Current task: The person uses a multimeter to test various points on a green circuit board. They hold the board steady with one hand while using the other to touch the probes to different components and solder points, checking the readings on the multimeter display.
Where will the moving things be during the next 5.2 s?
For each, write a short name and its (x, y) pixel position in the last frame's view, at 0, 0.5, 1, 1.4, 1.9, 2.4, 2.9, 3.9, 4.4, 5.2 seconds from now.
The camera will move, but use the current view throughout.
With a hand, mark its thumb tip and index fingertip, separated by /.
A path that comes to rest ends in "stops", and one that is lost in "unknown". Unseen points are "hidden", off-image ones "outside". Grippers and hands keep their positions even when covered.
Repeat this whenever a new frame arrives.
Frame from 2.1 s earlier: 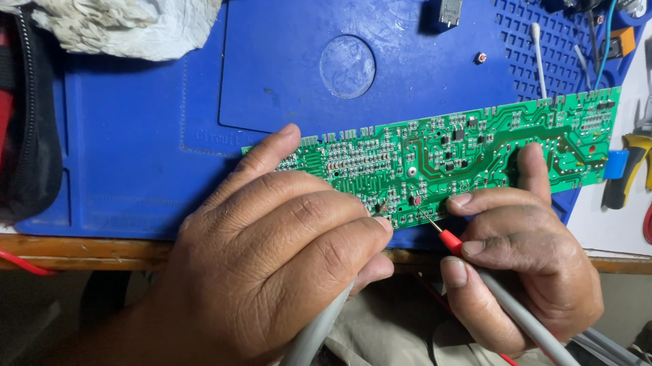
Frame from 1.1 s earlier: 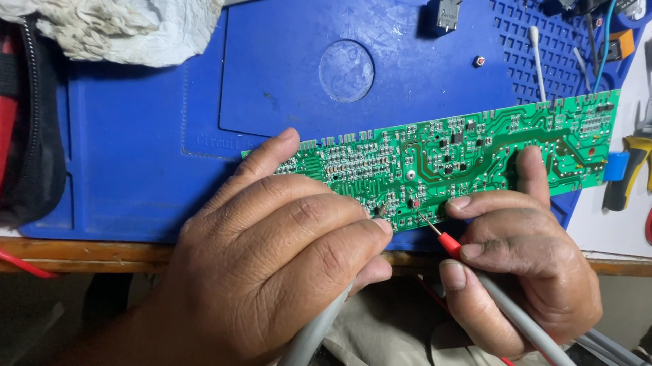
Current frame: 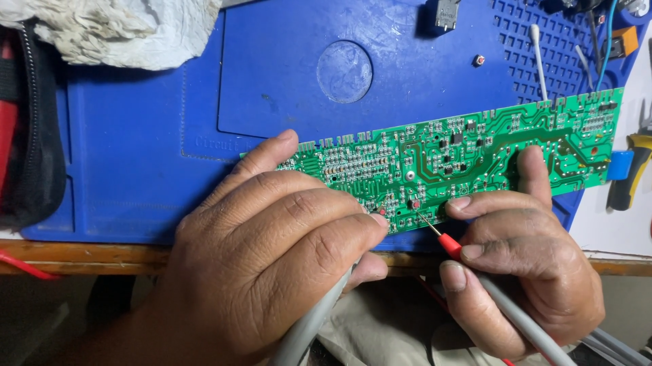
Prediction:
grey test probe with red tip and red lead: (509, 308) (495, 299) (496, 299) (496, 298) (501, 302) (499, 301) (500, 302) (499, 303) (500, 303) (503, 307)
grey test probe with black lead: (316, 317) (316, 317) (319, 316) (320, 317) (320, 314) (319, 312) (320, 312) (319, 311) (325, 325) (326, 328)
left hand: (391, 252)/(379, 226) (394, 253)/(380, 229) (392, 252)/(383, 226) (396, 255)/(385, 227) (394, 255)/(385, 227) (393, 256)/(383, 227) (393, 257)/(384, 226) (392, 251)/(382, 229) (400, 265)/(388, 243) (400, 260)/(388, 239)
right hand: (458, 265)/(480, 258) (434, 255)/(455, 241) (431, 252)/(455, 240) (433, 253)/(455, 241) (447, 260)/(469, 250) (442, 257)/(467, 248) (443, 260)/(465, 248) (442, 256)/(462, 250) (441, 259)/(462, 252) (444, 262)/(463, 254)

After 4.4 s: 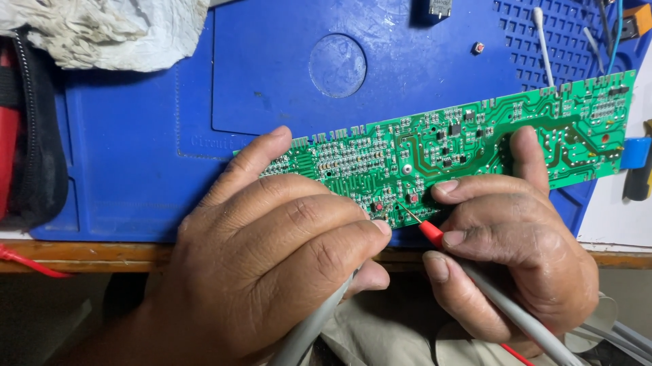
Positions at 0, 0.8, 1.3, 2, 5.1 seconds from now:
grey test probe with red tip and red lead: (501, 299) (504, 304) (507, 307) (519, 310) (527, 314)
grey test probe with black lead: (315, 322) (316, 325) (317, 320) (318, 322) (278, 344)
left hand: (393, 262)/(378, 239) (393, 256)/(379, 235) (392, 250)/(379, 239) (394, 254)/(381, 237) (366, 301)/(385, 275)
right hand: (440, 254)/(462, 247) (444, 258)/(462, 249) (450, 261)/(468, 255) (463, 263)/(481, 254) (449, 256)/(471, 249)

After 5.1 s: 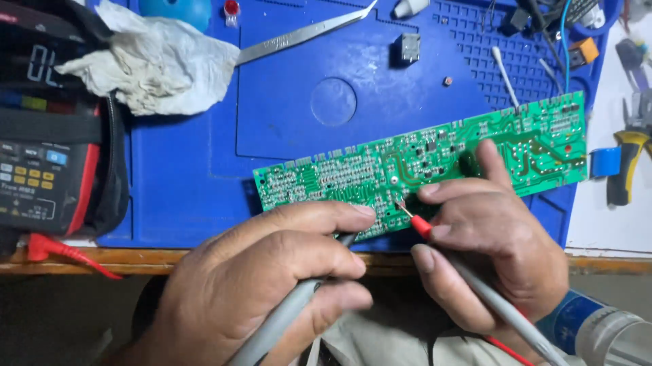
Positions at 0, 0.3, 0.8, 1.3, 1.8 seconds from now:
grey test probe with red tip and red lead: (489, 295) (482, 298) (481, 294) (482, 296) (427, 222)
grey test probe with black lead: (285, 310) (277, 272) (289, 229) (289, 220) (337, 194)
left hand: (353, 281)/(363, 257) (372, 244)/(363, 209) (371, 223)/(359, 195) (372, 220)/(356, 195) (380, 212)/(357, 202)
right hand: (428, 253)/(441, 244) (418, 250)/(427, 244) (415, 245)/(425, 244) (413, 245)/(423, 243) (417, 223)/(430, 222)

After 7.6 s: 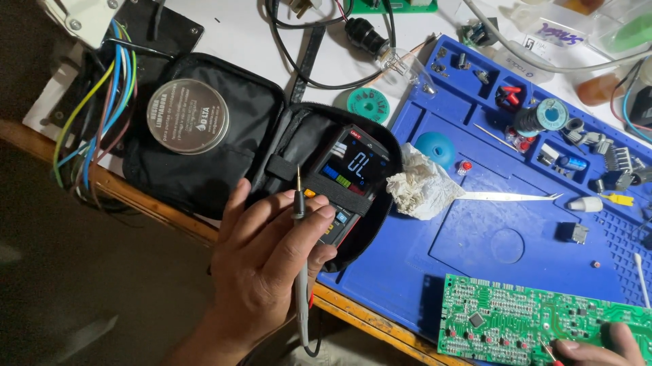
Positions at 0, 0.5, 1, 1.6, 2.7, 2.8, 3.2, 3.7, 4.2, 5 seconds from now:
grey test probe with red tip and red lead: hidden (559, 365) outside outside outside outside outside outside (550, 365) outside
grey test probe with black lead: (301, 259) (301, 262) (382, 303) (497, 360) (499, 301) (499, 299) (501, 295) (540, 300) (543, 300) (492, 305)

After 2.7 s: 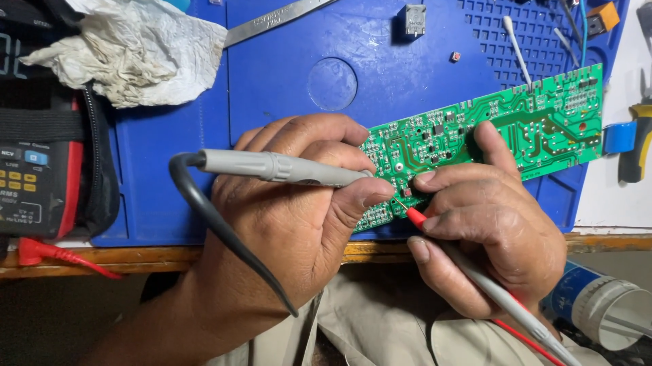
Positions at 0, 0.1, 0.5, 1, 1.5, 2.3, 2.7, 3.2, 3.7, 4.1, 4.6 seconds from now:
grey test probe with red tip and red lead: (489, 286) (489, 286) (490, 290) (437, 202) (439, 199) (493, 298) (492, 298) (490, 296) (486, 294) (447, 249) (430, 212)
grey test probe with black lead: (285, 169) (286, 167) (290, 160) (340, 142) (347, 139) (284, 178) (271, 193) (266, 196) (275, 191) (323, 180) (328, 171)
left hand: (380, 187)/(363, 170) (380, 187)/(363, 170) (382, 187)/(358, 171) (389, 179)/(339, 173) (392, 172)/(339, 173) (378, 198)/(358, 179) (371, 202)/(354, 185) (367, 202)/(353, 185) (366, 203)/(351, 185) (378, 204)/(353, 195) (372, 204)/(345, 182)
right hand: (419, 239)/(431, 234) (419, 239)/(431, 234) (420, 241)/(430, 234) (432, 202)/(445, 196) (434, 198)/(451, 199) (419, 242)/(433, 239) (418, 244)/(433, 240) (414, 244)/(432, 239) (413, 242)/(430, 238) (417, 228)/(437, 232) (421, 212)/(438, 216)

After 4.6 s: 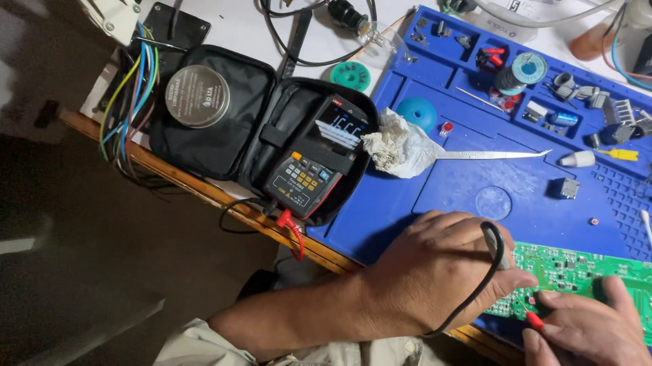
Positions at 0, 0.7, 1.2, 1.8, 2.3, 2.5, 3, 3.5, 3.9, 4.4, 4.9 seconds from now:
grey test probe with red tip and red lead: (538, 326) outside outside outside outside outside outside (549, 341) (551, 344) outside outside
grey test probe with black lead: (499, 249) (462, 255) (458, 262) (463, 263) (465, 263) (466, 263) (500, 267) (499, 260) (502, 262) (471, 272) (472, 283)
left hand: (533, 279)/(503, 262) (529, 283)/(504, 273) (533, 296)/(508, 276) (536, 297)/(512, 277) (537, 299)/(510, 276) (537, 299)/(510, 278) (542, 298)/(516, 284) (539, 295)/(504, 275) (540, 294)/(494, 282) (541, 312)/(513, 287) (540, 314)/(519, 287)
right hand: (529, 323)/(546, 333) (526, 337)/(545, 342) (530, 349)/(550, 347) (534, 350)/(551, 347) (535, 349)/(549, 348) (536, 349)/(550, 347) (540, 338)/(554, 351) (544, 333)/(558, 344) (542, 333)/(556, 339) (544, 344)/(558, 350) (543, 343)/(558, 346)

